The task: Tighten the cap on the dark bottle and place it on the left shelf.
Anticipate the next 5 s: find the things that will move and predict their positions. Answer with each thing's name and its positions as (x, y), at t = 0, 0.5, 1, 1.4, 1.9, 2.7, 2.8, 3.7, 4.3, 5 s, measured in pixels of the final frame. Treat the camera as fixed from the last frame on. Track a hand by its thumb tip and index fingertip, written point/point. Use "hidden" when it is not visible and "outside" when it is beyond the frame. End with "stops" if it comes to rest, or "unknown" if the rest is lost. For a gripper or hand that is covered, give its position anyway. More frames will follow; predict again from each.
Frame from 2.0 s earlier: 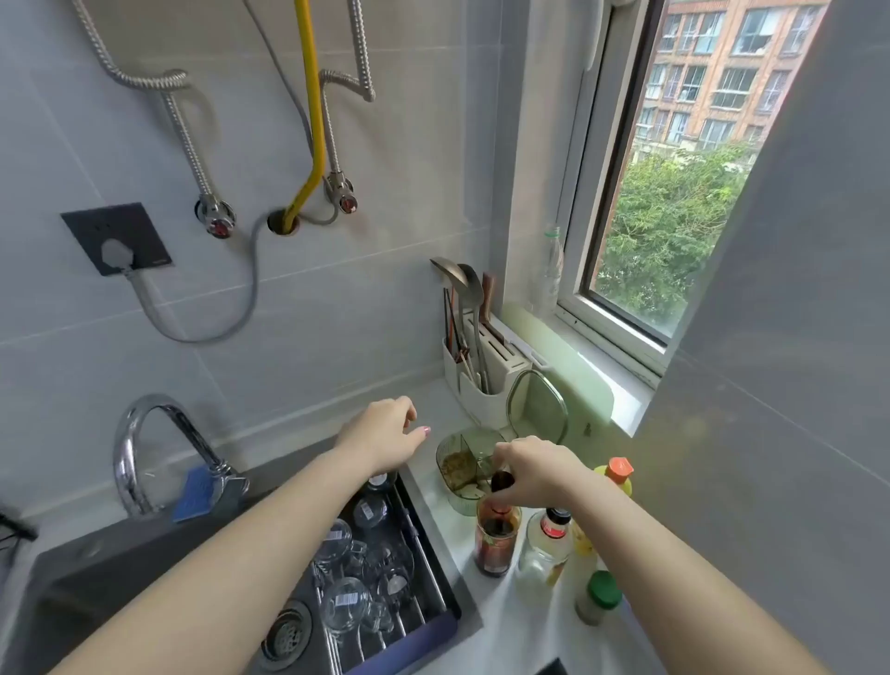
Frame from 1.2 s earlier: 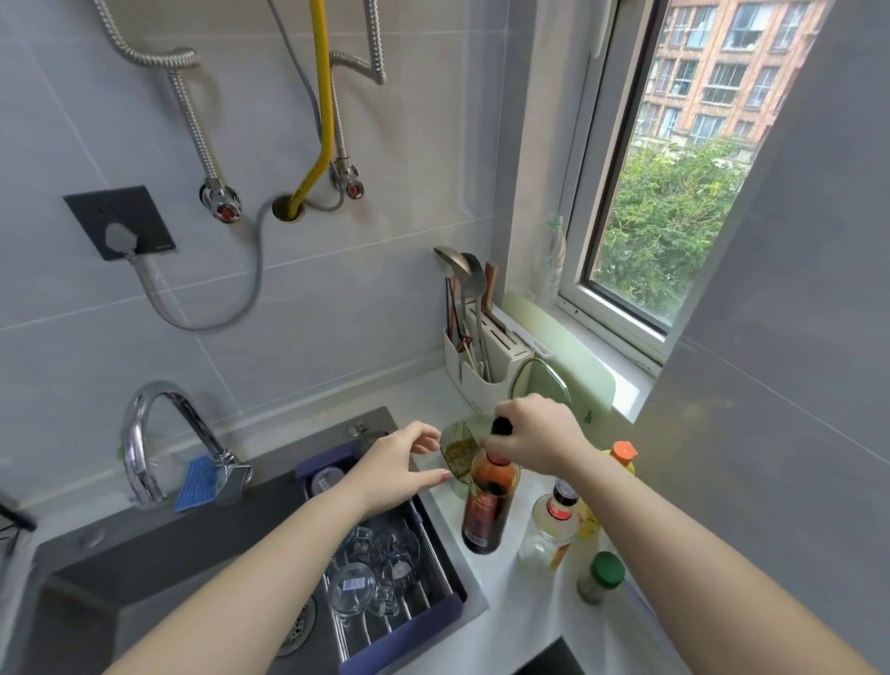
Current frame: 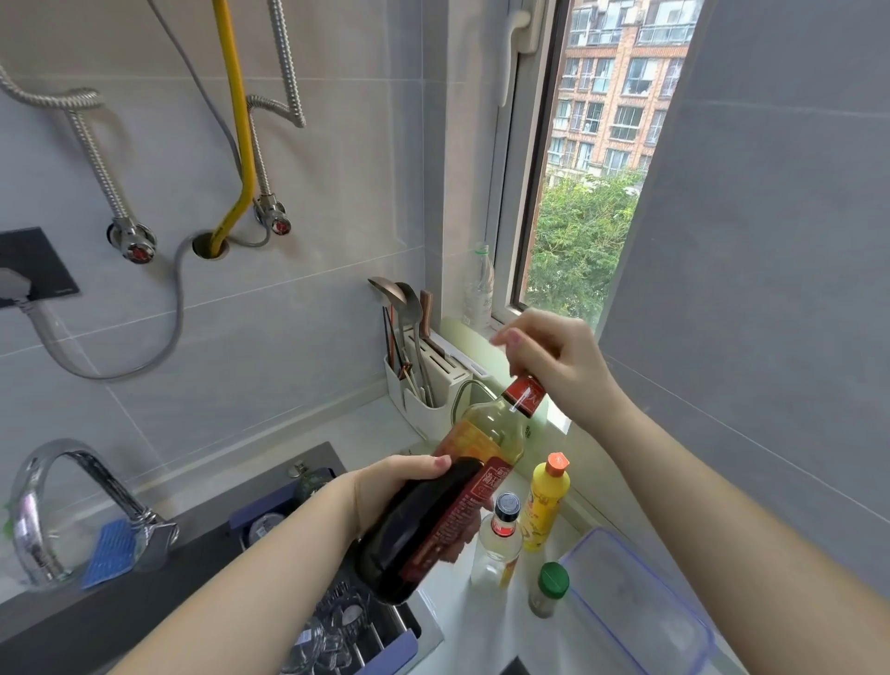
dark sauce bottle with red label: (448, 494) (446, 489) (460, 463) (458, 465) (444, 490) (458, 456) (460, 455) (443, 466) (438, 494) (466, 455)
left hand: (467, 474)/(495, 511) (461, 469)/(493, 507) (504, 482)/(461, 446) (499, 481)/(457, 459) (466, 464)/(499, 508) (498, 472)/(473, 453) (502, 476)/(464, 449) (473, 466)/(474, 473) (461, 485)/(484, 506) (503, 474)/(455, 430)
right hand: (499, 328)/(495, 344) (499, 339)/(527, 375) (531, 375)/(551, 396) (500, 350)/(528, 396) (491, 348)/(493, 338) (508, 348)/(540, 371) (523, 366)/(544, 381) (527, 316)/(516, 310) (498, 345)/(532, 382) (543, 374)/(560, 391)

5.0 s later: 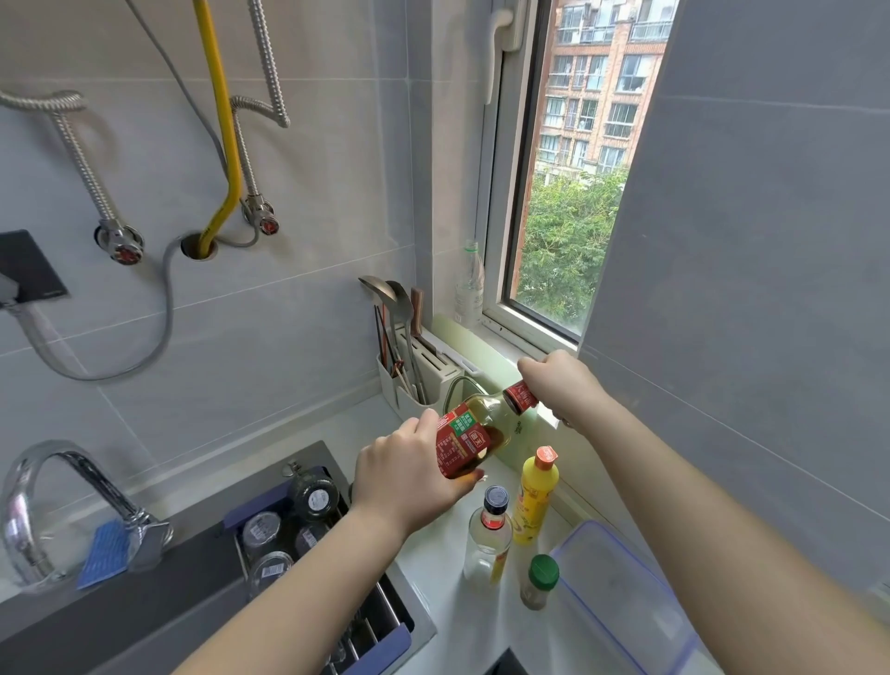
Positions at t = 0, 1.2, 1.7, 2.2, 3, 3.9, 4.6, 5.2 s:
dark sauce bottle with red label: (452, 448) (173, 482) outside outside outside outside outside outside
left hand: (488, 466)/(442, 425) (212, 459)/(204, 452) outside outside outside outside outside outside
right hand: (528, 368)/(545, 384) (286, 382)/(293, 402) outside outside outside outside outside outside

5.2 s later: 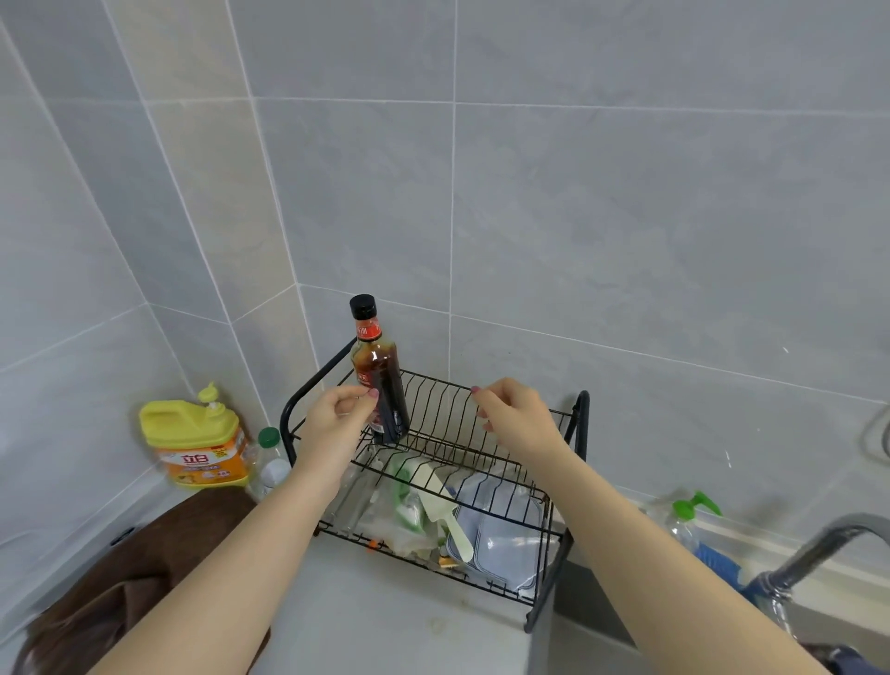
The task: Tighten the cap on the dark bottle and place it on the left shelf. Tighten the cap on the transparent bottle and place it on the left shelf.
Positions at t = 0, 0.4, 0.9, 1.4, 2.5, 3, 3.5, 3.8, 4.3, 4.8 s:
left hand: (374, 393)/(373, 390) (462, 424)/(474, 421) (867, 542)/(885, 561) outside outside unknown
right hand: (475, 385)/(475, 401) (592, 428)/(591, 446) outside outside unknown

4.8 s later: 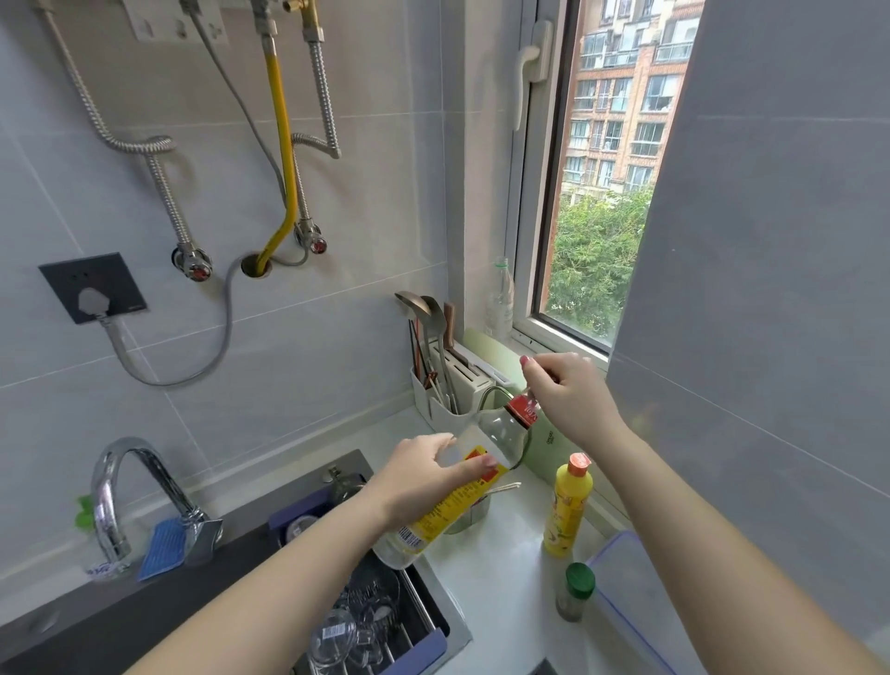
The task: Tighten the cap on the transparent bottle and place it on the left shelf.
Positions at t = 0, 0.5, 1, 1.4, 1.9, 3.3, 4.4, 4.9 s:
transparent bottle with yellow label: (448, 484) (443, 460) (436, 505) (440, 518) (456, 456) (444, 523) (411, 465) (237, 490)
left hand: (500, 457)/(475, 459) (496, 478)/(431, 458) (462, 438)/(485, 508) (474, 452)/(498, 519) (506, 470)/(447, 461) (478, 451)/(501, 520) (453, 471)/(399, 471) (248, 442)/(272, 475)
right hand: (523, 358)/(541, 400) (530, 382)/(549, 416) (531, 344)/(509, 342) (509, 364)/(528, 407) (528, 372)/(550, 411) (513, 367)/(533, 401) (475, 367)/(488, 415) (319, 390)/(336, 406)

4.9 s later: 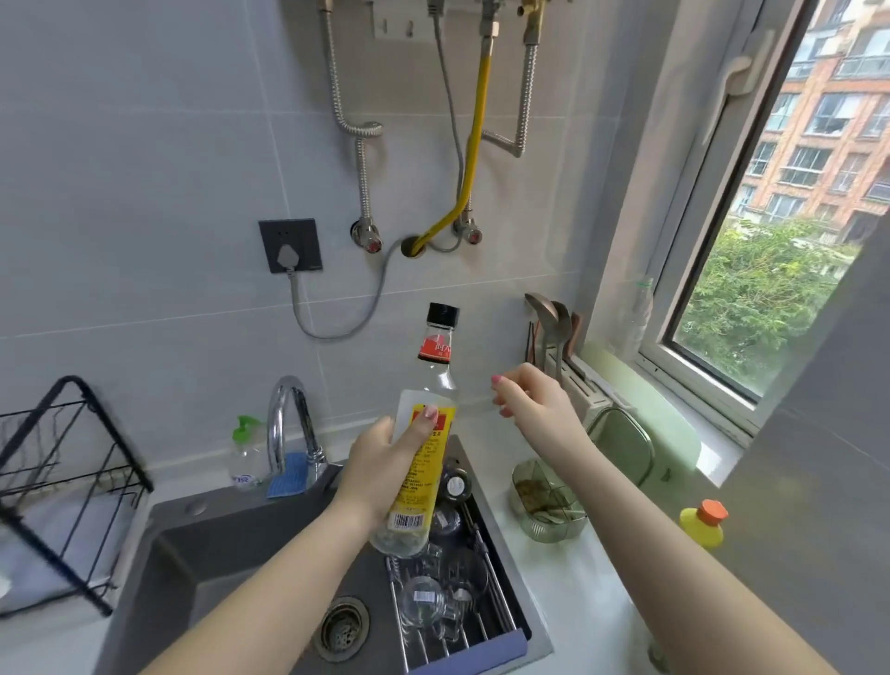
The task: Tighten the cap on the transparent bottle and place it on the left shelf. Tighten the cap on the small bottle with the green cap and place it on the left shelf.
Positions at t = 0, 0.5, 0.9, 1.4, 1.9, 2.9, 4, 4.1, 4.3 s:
transparent bottle with yellow label: (419, 445) (128, 443) outside outside outside outside outside stops
left hand: (435, 406)/(430, 440) (122, 395)/(162, 417) outside outside outside outside outside outside (63, 392)/(82, 402)
right hand: (492, 373)/(496, 392) (250, 391)/(258, 407) (21, 391)/(31, 406) outside outside outside outside (42, 401)/(49, 413) (172, 386)/(180, 398)

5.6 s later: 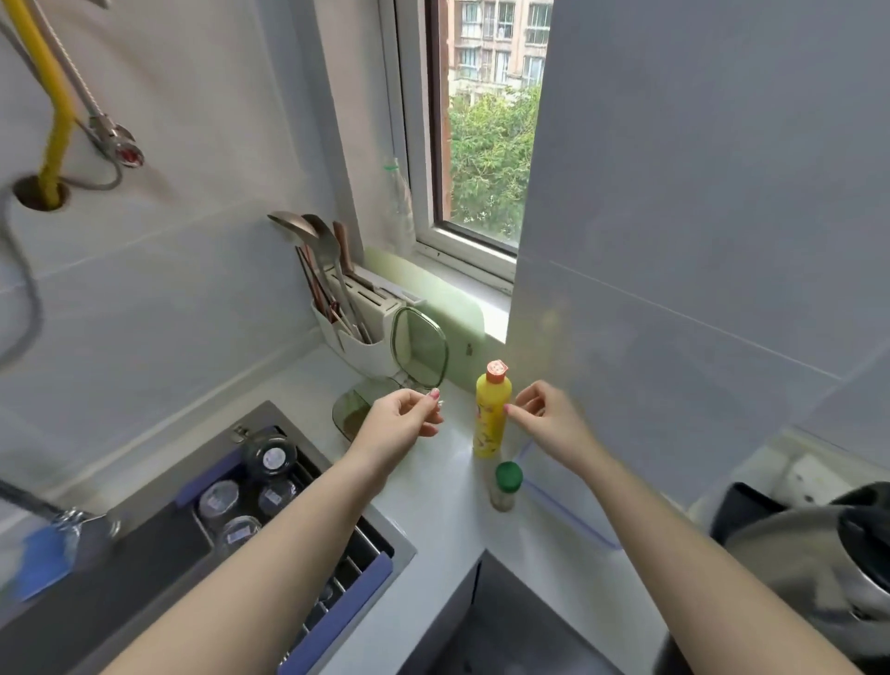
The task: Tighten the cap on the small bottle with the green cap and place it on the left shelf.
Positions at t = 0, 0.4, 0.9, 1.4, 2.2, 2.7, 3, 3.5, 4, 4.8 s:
small spice bottle with green cap: (505, 487) (506, 485) (503, 483) (451, 421) (349, 443) (361, 437) (381, 449) (345, 451) (360, 449) (388, 436)
left hand: (435, 390)/(438, 412) (438, 412)/(437, 430) (416, 417)/(416, 434) (409, 395)/(420, 421) (360, 388)/(391, 468) (357, 415)/(350, 459) (369, 431)/(349, 474) (364, 406)/(387, 485) (380, 401)/(402, 480) (384, 413)/(353, 453)
right hand: (504, 408)/(517, 412) (492, 481)/(507, 452) (501, 493)/(501, 466) (459, 383)/(470, 394) (340, 372)/(361, 393) (362, 373)/(399, 405) (375, 388)/(405, 424) (374, 359)/(358, 358) (373, 364)/(406, 390) (405, 394)/(413, 416)

